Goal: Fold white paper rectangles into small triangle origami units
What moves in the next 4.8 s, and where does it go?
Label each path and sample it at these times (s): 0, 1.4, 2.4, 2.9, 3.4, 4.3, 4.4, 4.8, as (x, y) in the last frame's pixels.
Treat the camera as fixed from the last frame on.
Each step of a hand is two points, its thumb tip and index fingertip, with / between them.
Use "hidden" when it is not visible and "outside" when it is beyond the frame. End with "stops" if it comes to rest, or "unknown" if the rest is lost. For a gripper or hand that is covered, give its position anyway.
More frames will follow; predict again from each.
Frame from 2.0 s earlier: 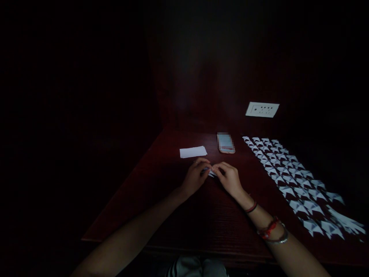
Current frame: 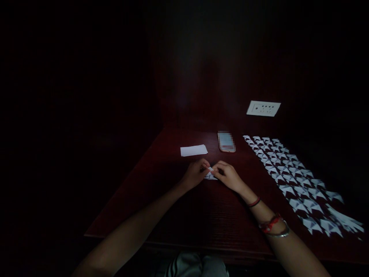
right hand: (214, 171)/(213, 174) (215, 168)/(213, 169) (216, 169)/(214, 169) (218, 166)/(216, 167) (216, 169)/(215, 169) (220, 164)/(218, 167) (221, 163)/(220, 165) (219, 172)/(219, 171)

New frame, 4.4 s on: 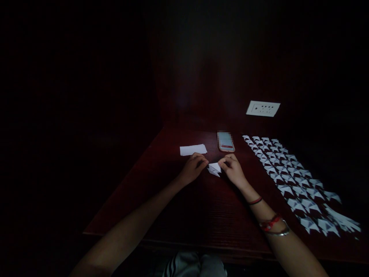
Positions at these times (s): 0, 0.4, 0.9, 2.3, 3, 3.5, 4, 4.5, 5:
small folded white origami paper: (214, 168) (213, 173) (214, 176) (211, 175) (210, 174) stops
left hand: (208, 163)/(209, 164) (209, 176)/(208, 168) (212, 177)/(212, 178) (211, 179)/(209, 174) (209, 177)/(210, 172) stops
right hand: (221, 162)/(219, 165) (218, 171)/(218, 171) (218, 175)/(215, 172) (216, 175)/(216, 173) (216, 173)/(215, 172) (215, 172)/(215, 171) (214, 172)/(212, 172) (214, 175)/(211, 177) (215, 176)/(210, 178)

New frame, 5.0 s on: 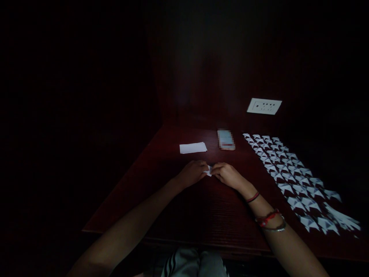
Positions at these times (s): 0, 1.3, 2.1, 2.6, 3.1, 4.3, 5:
right hand: (214, 174)/(209, 176) (220, 172)/(210, 169) (216, 173)/(212, 171) (214, 177)/(211, 169) (213, 176)/(211, 174) stops

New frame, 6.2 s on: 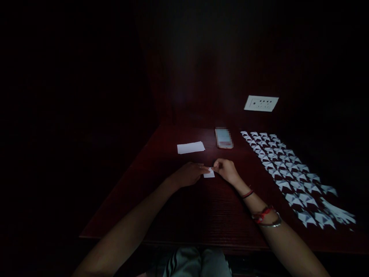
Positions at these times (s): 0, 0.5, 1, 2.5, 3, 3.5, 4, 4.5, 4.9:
right hand: (214, 168)/(214, 169) (217, 174)/(207, 174) (217, 174)/(207, 175) (214, 171)/(211, 170) (214, 175)/(210, 174) (215, 176)/(210, 176) (215, 177)/(208, 176) (213, 172)/(208, 172) (215, 172)/(212, 173)

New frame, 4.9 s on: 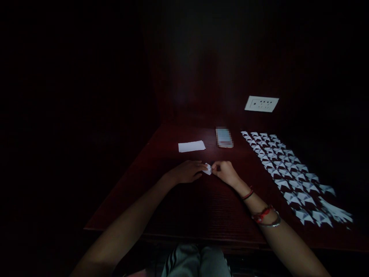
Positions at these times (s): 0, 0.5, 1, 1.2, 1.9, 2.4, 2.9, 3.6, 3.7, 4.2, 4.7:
left hand: (202, 175)/(210, 170) (202, 175)/(210, 169) (202, 175)/(211, 170) (202, 175)/(210, 170) (200, 174)/(210, 170) (199, 174)/(210, 170) (198, 173)/(210, 170) (202, 167)/(204, 166) (203, 168)/(201, 167) (203, 170)/(202, 169) (206, 171)/(202, 166)
right hand: (214, 170)/(212, 171) (214, 175)/(209, 176) (211, 175)/(210, 175) (213, 174)/(211, 175) (214, 178)/(211, 178) (216, 173)/(210, 173) (217, 173)/(213, 174) (216, 179)/(208, 177) (215, 179)/(208, 176) (214, 176)/(209, 176) (210, 172)/(210, 172)

